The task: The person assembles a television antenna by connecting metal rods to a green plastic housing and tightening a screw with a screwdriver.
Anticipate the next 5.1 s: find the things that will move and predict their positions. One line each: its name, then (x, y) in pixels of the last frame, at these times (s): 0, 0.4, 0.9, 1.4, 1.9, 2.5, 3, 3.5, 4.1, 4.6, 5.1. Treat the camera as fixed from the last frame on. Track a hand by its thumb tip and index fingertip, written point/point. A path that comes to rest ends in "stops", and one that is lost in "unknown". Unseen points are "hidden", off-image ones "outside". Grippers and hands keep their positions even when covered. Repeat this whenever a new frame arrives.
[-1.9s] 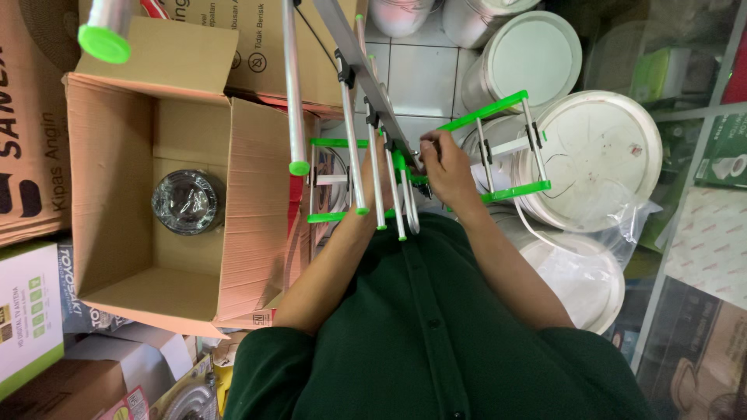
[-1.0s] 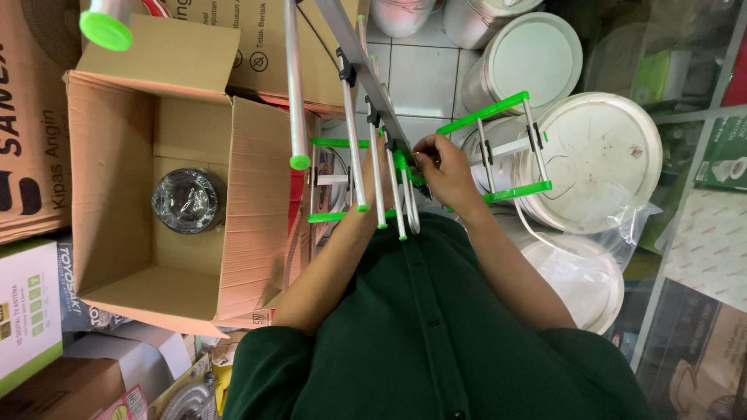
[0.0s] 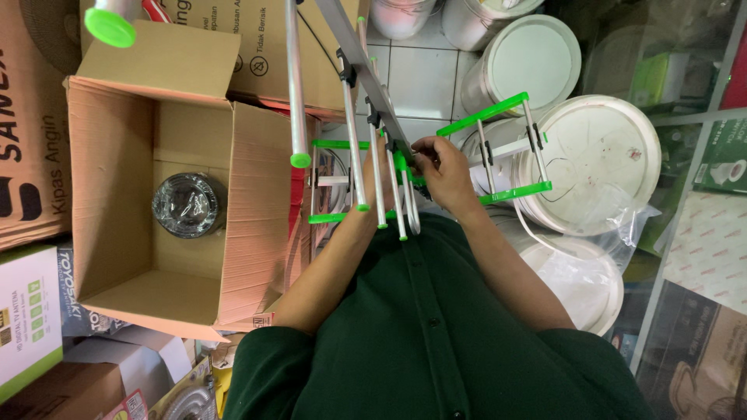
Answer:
silver and green television antenna: (398, 152) (400, 153) (400, 153) (400, 154) (403, 156) (400, 154) (401, 156) (401, 157) (400, 155) (403, 152) (419, 150)
left hand: (381, 135)/(401, 143) (383, 135)/(400, 142) (383, 136)/(398, 145) (383, 137)/(398, 143) (384, 137)/(403, 149) (383, 135)/(401, 146) (380, 137)/(400, 148) (381, 138)/(399, 154) (384, 137)/(396, 144) (382, 134)/(400, 151) (411, 151)/(412, 133)
right hand: (418, 157)/(416, 148) (417, 152)/(422, 153) (416, 157)/(418, 154) (418, 153)/(421, 155) (420, 155)/(420, 150) (420, 157)/(418, 154) (421, 158)/(419, 152) (420, 155)/(421, 153) (439, 148)/(432, 143) (418, 170)/(422, 163) (423, 187)/(423, 161)

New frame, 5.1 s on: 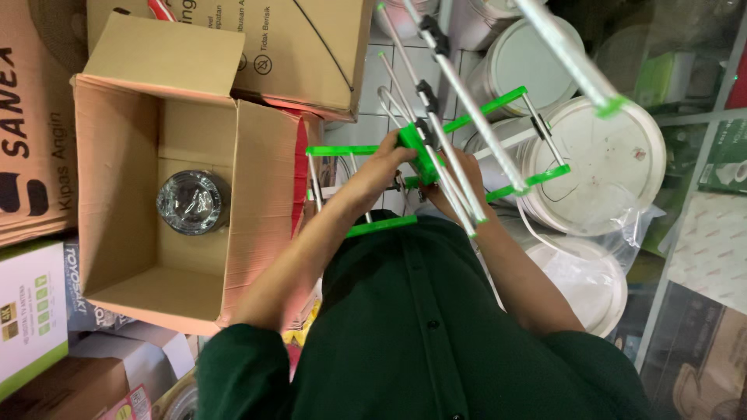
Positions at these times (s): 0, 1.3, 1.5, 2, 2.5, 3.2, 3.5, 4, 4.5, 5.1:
silver and green television antenna: (420, 149) (442, 128) (449, 130) (468, 125) (469, 118) (449, 95) (446, 97) (423, 139) (386, 139) (366, 145)
left hand: (412, 150)/(413, 133) (431, 136)/(430, 100) (434, 132)/(433, 109) (423, 121)/(414, 115) (391, 112)/(409, 96) (442, 109)/(446, 97) (441, 114)/(445, 98) (420, 155)/(418, 137) (383, 157)/(394, 159) (362, 153)/(375, 149)
right hand: (424, 187)/(423, 161) (442, 171)/(445, 135) (445, 169)/(451, 143) (459, 171)/(459, 161) (451, 169)/(445, 161) (441, 152)/(432, 137) (438, 155)/(429, 143) (422, 185)/(412, 177) (397, 193)/(393, 185) (423, 160)/(414, 164)

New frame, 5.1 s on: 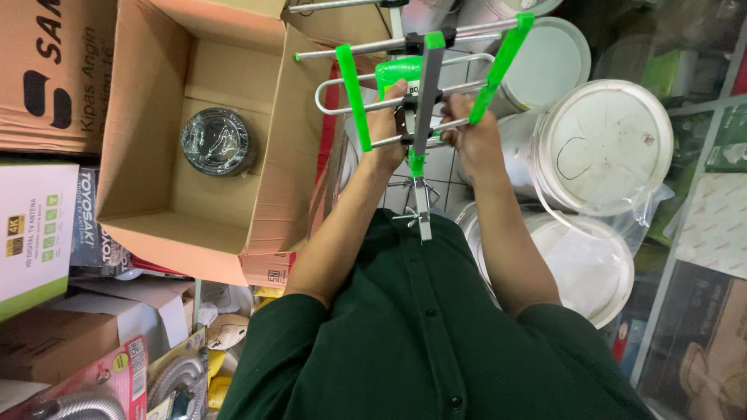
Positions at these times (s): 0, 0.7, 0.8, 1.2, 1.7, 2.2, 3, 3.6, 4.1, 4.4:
silver and green television antenna: (404, 79) (403, 61) (403, 50) (418, 28) (416, 21) (405, 26) (413, 53) (410, 64) (408, 41) (411, 37)
left hand: (401, 84)/(413, 83) (396, 64)/(406, 71) (398, 53)/(411, 59) (394, 2)/(419, 10) outside/(416, 0) (399, 21)/(415, 26) (411, 53)/(428, 58) (409, 71)/(411, 67) (403, 57)/(412, 59) (401, 49)/(411, 51)
right hand: (458, 98)/(448, 105) (475, 69)/(465, 70) (479, 56)/(468, 58) (500, 6)/(490, 17) outside/(494, 10) (496, 7)/(477, 7) (485, 51)/(464, 49) (475, 58)/(462, 53) (479, 67)/(451, 57) (442, 78)/(427, 69)

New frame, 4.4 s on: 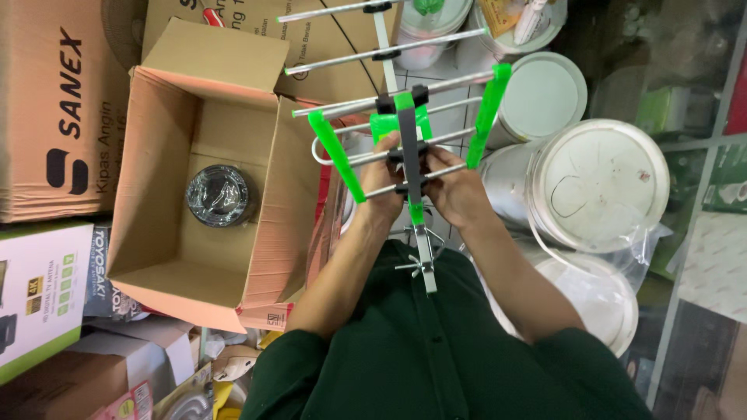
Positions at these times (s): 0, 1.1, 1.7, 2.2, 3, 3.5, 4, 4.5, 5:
silver and green television antenna: (400, 125) (404, 160) (411, 162) (413, 160) (417, 160) (416, 164) (427, 166) (447, 173) (457, 173)
left hand: (391, 137)/(401, 136) (394, 170)/(408, 169) (402, 171)/(410, 164) (403, 173)/(409, 163) (395, 169)/(406, 160) (342, 176)/(361, 157) (328, 184)/(335, 155) (422, 196)/(420, 140) (469, 216)/(430, 149)
right hand: (431, 159)/(417, 150) (422, 170)/(412, 168) (421, 174)/(418, 169) (412, 181)/(406, 174) (413, 173)/(405, 173) (409, 178)/(405, 174) (416, 181)/(415, 180) (430, 186)/(435, 176) (455, 185)/(463, 178)

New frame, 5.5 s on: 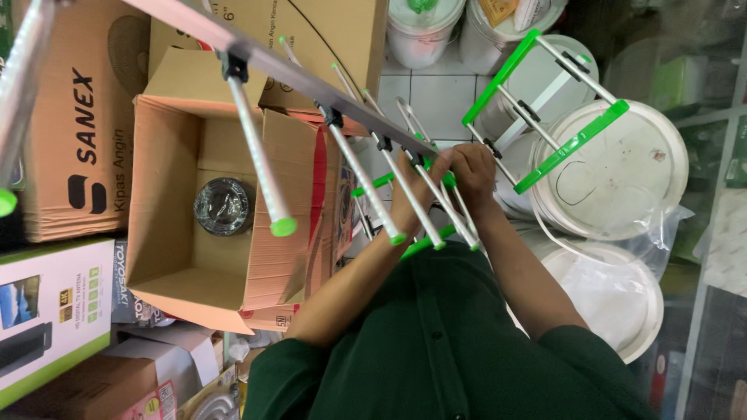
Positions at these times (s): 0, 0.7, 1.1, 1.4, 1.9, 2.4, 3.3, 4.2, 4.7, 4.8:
silver and green television antenna: (434, 161) (446, 135) (445, 113) (441, 108) (436, 96) (453, 92) (470, 80) (471, 83) (467, 82) (464, 82)
left hand: (446, 156)/(432, 152) (454, 123)/(444, 127) (450, 110)/(439, 95) (447, 105)/(429, 87) (450, 93)/(440, 67) (469, 92)/(453, 61) (491, 70)/(476, 60) (484, 67)/(464, 63) (458, 105)/(448, 48) (459, 109)/(456, 42)
right hand: (441, 167)/(447, 156) (458, 142)/(465, 126) (475, 128)/(469, 101) (469, 118)/(463, 88) (466, 106)/(461, 75) (503, 83)/(503, 69) (494, 76)/(478, 66) (493, 79)/(490, 81) stops

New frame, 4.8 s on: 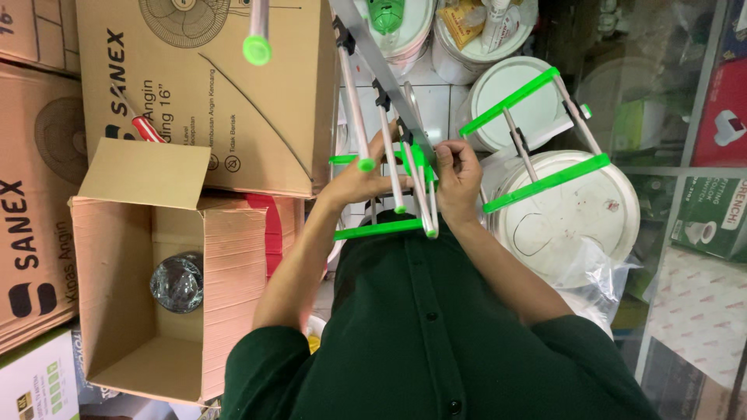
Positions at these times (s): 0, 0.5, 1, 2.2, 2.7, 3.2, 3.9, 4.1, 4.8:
silver and green television antenna: (416, 156) (401, 164) (396, 166) (393, 164) (392, 168) (393, 162) (403, 153) (405, 150) (403, 161)
left hand: (411, 185)/(403, 117) (388, 175)/(409, 150) (390, 176)/(405, 146) (386, 171)/(398, 140) (388, 176)/(405, 149) (375, 171)/(395, 139) (396, 160)/(384, 110) (395, 169)/(377, 131) (399, 122)/(408, 139)
right hand: (441, 148)/(438, 151) (422, 156)/(419, 160) (419, 153)/(416, 159) (440, 157)/(435, 138) (417, 184)/(408, 178) (400, 185)/(408, 143) (405, 166)/(415, 148) (407, 161)/(426, 145) (405, 178)/(424, 155)

